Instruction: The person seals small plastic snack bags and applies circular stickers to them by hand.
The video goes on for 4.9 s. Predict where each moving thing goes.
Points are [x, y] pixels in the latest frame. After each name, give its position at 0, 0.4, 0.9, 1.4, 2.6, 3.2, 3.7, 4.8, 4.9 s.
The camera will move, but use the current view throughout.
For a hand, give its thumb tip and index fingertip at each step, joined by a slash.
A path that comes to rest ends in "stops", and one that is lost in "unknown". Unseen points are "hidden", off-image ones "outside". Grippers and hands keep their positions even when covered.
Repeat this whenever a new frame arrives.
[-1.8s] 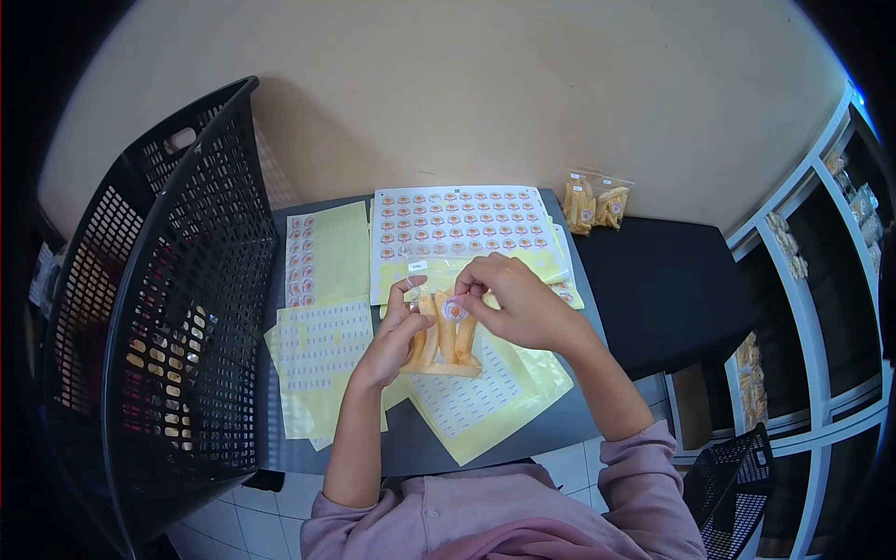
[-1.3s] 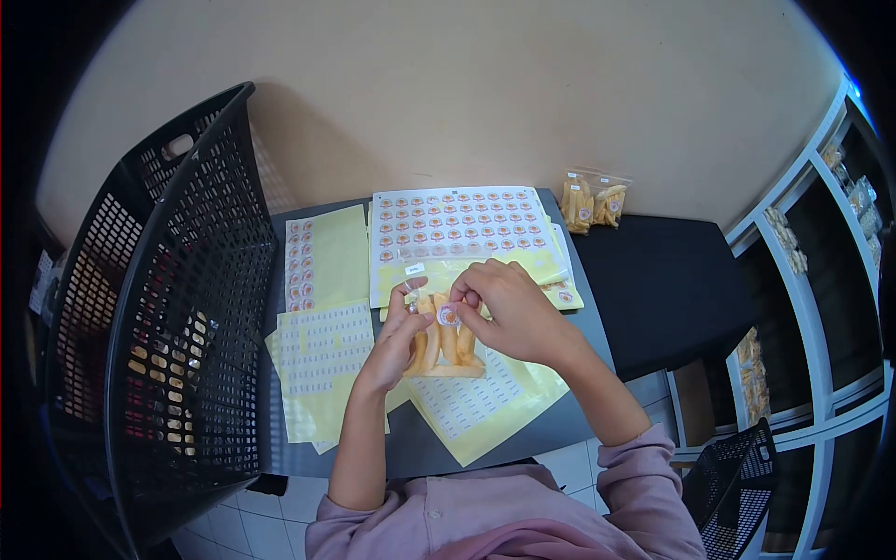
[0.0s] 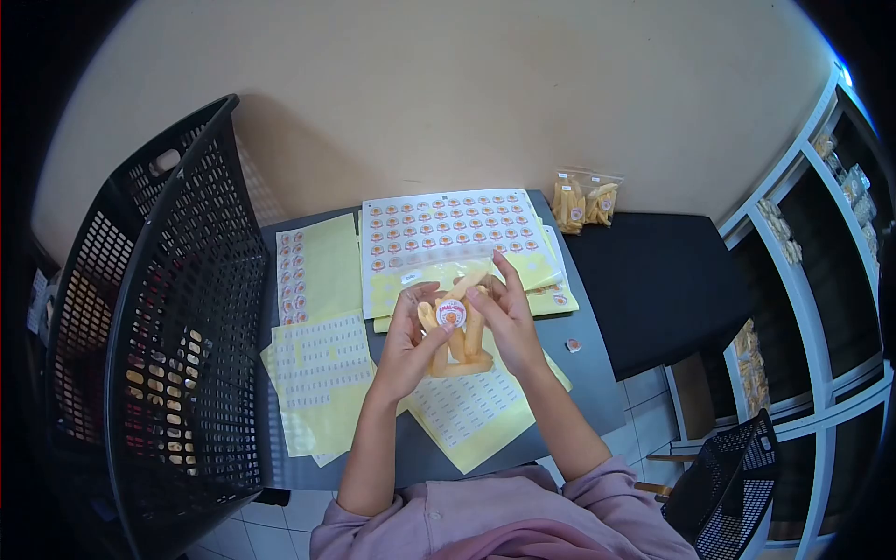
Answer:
clear bag of yellow snack sticks: [454, 325] [467, 323] [513, 322] [620, 256] [630, 205] [627, 208] [623, 204] hidden hidden
round logo sticker: [451, 314] [460, 316] [499, 320] [592, 272] [611, 213] [610, 212] [608, 210] hidden hidden
left hand: [451, 322]/[438, 287] [448, 308]/[449, 290] [490, 318]/[486, 292] [551, 303]/[513, 254] [381, 405]/[356, 389] [383, 429]/[357, 414] [387, 436]/[362, 421] outside/[260, 559] outside
right hand: [461, 301]/[494, 256] [467, 319]/[510, 254] [503, 315]/[531, 261] [591, 291]/[594, 268] [621, 218]/[629, 204] [611, 221]/[616, 208] [604, 226]/[621, 210] unknown

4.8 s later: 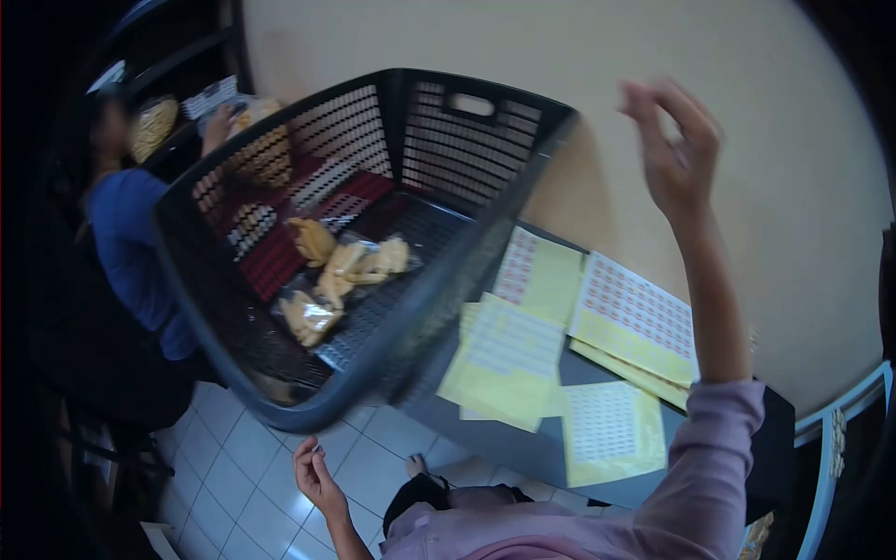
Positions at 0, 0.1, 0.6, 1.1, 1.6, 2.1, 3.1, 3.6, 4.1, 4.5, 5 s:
clear bag of yellow snack sticks: [340, 272] [340, 272] [340, 272] [337, 264] [277, 123] [684, 324] [694, 341] [695, 345] [703, 347] stops
left hand: [315, 456]/[323, 457] [275, 466]/[284, 465] [239, 482]/[222, 485] [247, 464]/[233, 463] [342, 480]/[347, 468] [572, 371]/[569, 334] [684, 331]/[685, 322] [685, 327]/[677, 292] [690, 336]/[689, 298] stops
right hand: [620, 94]/[627, 106] [402, 73]/[410, 67] [335, 234]/[349, 216] [364, 252]/[376, 242] [325, 91]/[322, 87] [703, 301]/[706, 291] [693, 331]/[709, 309] [694, 338]/[704, 317] [700, 341]/[700, 336] stops

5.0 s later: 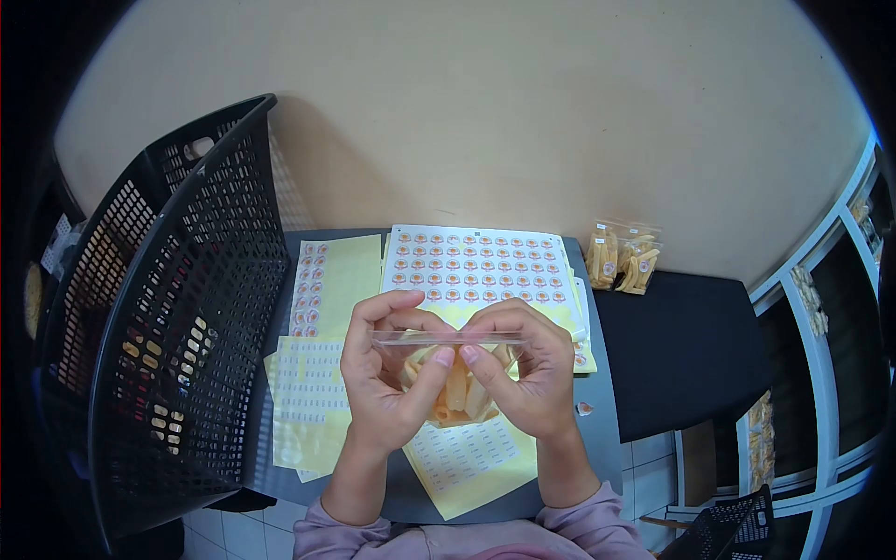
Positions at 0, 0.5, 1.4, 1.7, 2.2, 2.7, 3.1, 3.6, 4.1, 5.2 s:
clear bag of yellow snack sticks: [452, 381] [452, 379] [447, 373] [446, 371] [439, 364] [441, 364] [442, 355] [450, 352] [461, 350] [472, 368]
left hand: [446, 348]/[414, 297] [446, 345]/[405, 298] [436, 340]/[386, 301] [441, 341]/[387, 303] [426, 336]/[369, 299] [431, 337]/[370, 299] [434, 336]/[370, 295] [418, 327]/[355, 261] [402, 322]/[344, 249] [458, 346]/[407, 280]
right hand: [467, 351]/[470, 336] [461, 349]/[468, 339] [468, 340]/[471, 329] [471, 338]/[473, 328] [478, 330]/[477, 316] [478, 330]/[477, 316] [490, 325]/[477, 321] [500, 321]/[483, 313] [514, 316]/[498, 307] [487, 351]/[490, 337]

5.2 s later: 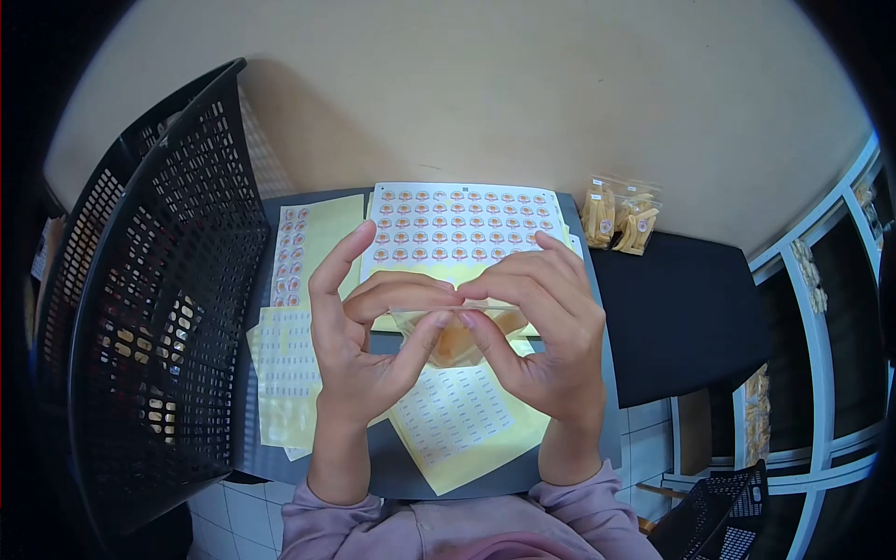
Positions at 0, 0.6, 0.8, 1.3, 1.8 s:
clear bag of yellow snack sticks: [454, 335] [443, 331] [440, 333] [442, 337] [443, 354]
left hand: [438, 308]/[372, 233] [427, 308]/[362, 232] [429, 307]/[385, 247] [429, 307]/[372, 225] [403, 312]/[351, 226]
right hand: [470, 314]/[473, 297] [464, 312]/[473, 308] [458, 306]/[466, 302] [455, 305]/[459, 302] [469, 312]/[481, 317]

